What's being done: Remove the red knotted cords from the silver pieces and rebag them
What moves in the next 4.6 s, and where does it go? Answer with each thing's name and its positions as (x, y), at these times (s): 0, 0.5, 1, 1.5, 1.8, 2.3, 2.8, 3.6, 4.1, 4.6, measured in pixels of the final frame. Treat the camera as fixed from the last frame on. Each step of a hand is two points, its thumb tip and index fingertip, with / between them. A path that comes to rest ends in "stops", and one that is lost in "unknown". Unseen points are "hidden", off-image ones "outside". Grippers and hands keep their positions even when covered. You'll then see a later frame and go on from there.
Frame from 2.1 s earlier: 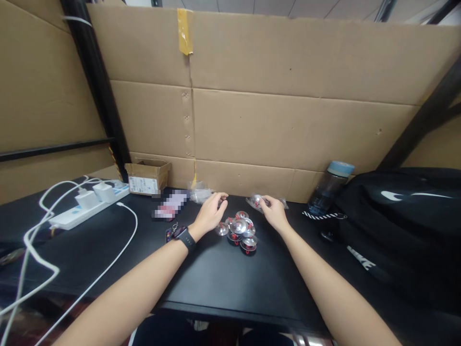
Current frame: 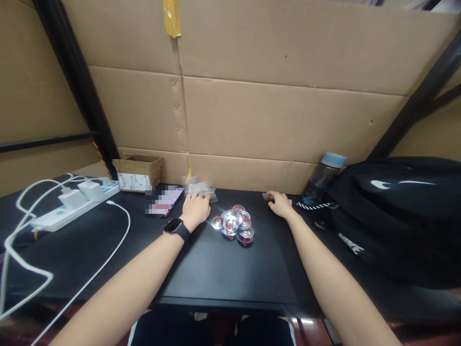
small clear plastic bag: (269, 197) (240, 198) (237, 209) (239, 203) (236, 201) (237, 199) (244, 192) (275, 198) stops
round silver piece: (271, 197) (240, 199) (235, 214) (238, 207) (237, 207) (237, 205) (243, 206) hidden hidden hidden
round silver piece: hidden hidden hidden hidden hidden hidden hidden (242, 229) (241, 211) (245, 204)
left hand: (208, 204)/(209, 200) (232, 200)/(231, 193) (244, 227)/(243, 201) (238, 215)/(241, 200) (238, 206)/(240, 206) (232, 198)/(236, 196) (231, 203)/(233, 197) (226, 205)/(232, 206) (236, 208)/(237, 209) (238, 212)/(238, 209)
right hand: (271, 203)/(266, 196) (242, 207)/(249, 199) (242, 201)/(242, 202) (245, 197)/(244, 198) (245, 198)/(243, 194) (244, 201)/(242, 199) (253, 192)/(256, 186) (244, 233)/(245, 233) (238, 207)/(239, 207) (242, 210)/(246, 197)

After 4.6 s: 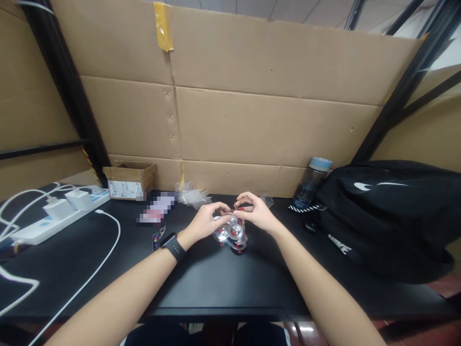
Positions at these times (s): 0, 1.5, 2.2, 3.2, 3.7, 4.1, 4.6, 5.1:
round silver piece: (238, 209) (236, 219) (244, 209) (232, 214) (231, 213) (242, 207) (259, 220) hidden
red knotted cord: hidden hidden hidden (232, 209) (230, 205) (215, 207) hidden hidden
left hand: (231, 217)/(231, 214) (232, 224)/(229, 221) (217, 213)/(216, 214) (225, 209)/(228, 206) (227, 212)/(227, 211) (212, 209)/(213, 209) (213, 223)/(213, 225) (218, 209)/(217, 207)
right hand: (235, 215)/(238, 202) (234, 218)/(236, 220) (236, 219)/(242, 210) (227, 220)/(235, 218) (230, 210)/(232, 211) (241, 217)/(244, 207) (258, 225)/(256, 216) (226, 227)/(226, 204)

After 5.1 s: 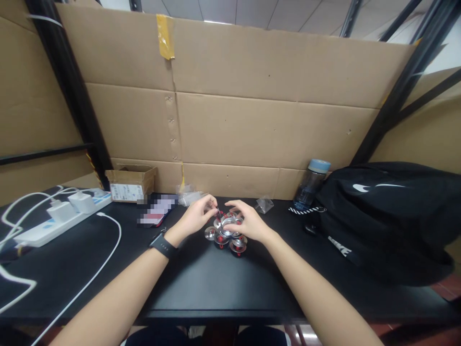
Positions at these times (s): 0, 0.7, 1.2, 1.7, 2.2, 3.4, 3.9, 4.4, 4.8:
round silver piece: (229, 219) (257, 219) hidden hidden hidden hidden hidden hidden hidden
round silver piece: hidden hidden (233, 222) (231, 212) (243, 212) hidden hidden hidden hidden
round silver piece: hidden hidden hidden hidden hidden (230, 219) (229, 216) (230, 214) (254, 223)
red knotted cord: hidden hidden hidden (223, 211) (209, 214) hidden hidden hidden hidden
left hand: (217, 210)/(216, 209) (217, 219)/(219, 218) (229, 218)/(232, 219) (228, 216)/(221, 208) (206, 215)/(211, 211) (225, 212)/(227, 213) (228, 215)/(230, 213) (227, 214)/(229, 212) (219, 212)/(221, 212)
right hand: (226, 229)/(225, 205) (255, 228)/(255, 217) (232, 232)/(230, 217) (229, 224)/(230, 205) (242, 225)/(240, 208) (224, 223)/(227, 220) (231, 206)/(222, 208) (227, 216)/(226, 203) (240, 204)/(241, 193)

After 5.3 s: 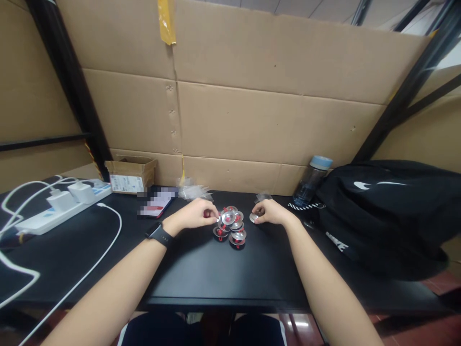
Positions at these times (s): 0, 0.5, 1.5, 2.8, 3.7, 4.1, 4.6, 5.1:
round silver piece: (220, 233) (221, 233) (219, 242) (265, 216) hidden hidden hidden hidden
round silver piece: hidden hidden hidden hidden (229, 212) (237, 200) (235, 201) (264, 215)
red knotted cord: (220, 236) (221, 236) (219, 240) (207, 215) hidden hidden hidden hidden
red knotted cord: hidden hidden hidden hidden (225, 207) (233, 199) (223, 205) hidden
left hand: (216, 220)/(218, 219) (221, 233)/(220, 231) (218, 240)/(219, 242) (202, 210)/(204, 212) (225, 205)/(224, 205) (224, 202)/(223, 201) (218, 208)/(219, 205) (222, 220)/(226, 222)
right hand: (256, 223)/(253, 215) (258, 221)/(259, 215) (245, 213)/(243, 210) (267, 211)/(263, 208) (224, 222)/(226, 214) (231, 208)/(235, 198) (233, 211)/(235, 194) (270, 223)/(264, 212)

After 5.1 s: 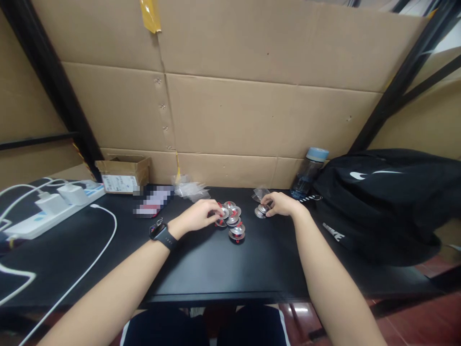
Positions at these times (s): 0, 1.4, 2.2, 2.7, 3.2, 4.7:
round silver piece: (223, 212) (230, 204) (261, 210) hidden hidden hidden
round silver piece: hidden hidden (220, 211) (227, 206) (259, 209) hidden
red knotted cord: hidden hidden (218, 206) (226, 203) (206, 212) hidden
left hand: (219, 216)/(224, 218) (220, 204)/(217, 201) (221, 215)/(219, 217) (225, 204)/(226, 205) (200, 208)/(205, 209) (222, 201)/(225, 200)
right hand: (267, 217)/(261, 206) (226, 210)/(226, 199) (256, 210)/(257, 206) (221, 214)/(218, 201) (259, 218)/(255, 208) (226, 207)/(228, 205)

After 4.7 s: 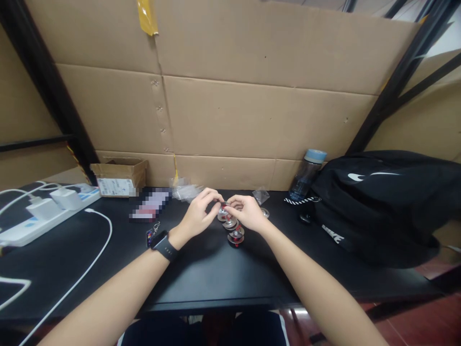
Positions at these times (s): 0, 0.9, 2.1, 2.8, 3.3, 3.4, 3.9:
round silver piece: (225, 205) (242, 199) hidden hidden hidden hidden hidden
round silver piece: hidden hidden (220, 220) (228, 206) (260, 211) (262, 212) hidden
round silver piece: hidden hidden hidden hidden (229, 222) (229, 222) (241, 211)
red knotted cord: hidden hidden hidden (218, 205) (201, 214) stops
left hand: (220, 204)/(224, 203) (213, 201)/(213, 203) (221, 219)/(219, 221) (215, 205)/(214, 206) (202, 212)/(200, 212) (203, 210)/(202, 211) (217, 209)/(220, 210)
right hand: (224, 210)/(226, 208) (243, 201)/(244, 201) (250, 210)/(250, 207) (229, 213)/(225, 198) (263, 221)/(261, 210) (259, 218)/(257, 207) (240, 210)/(238, 210)

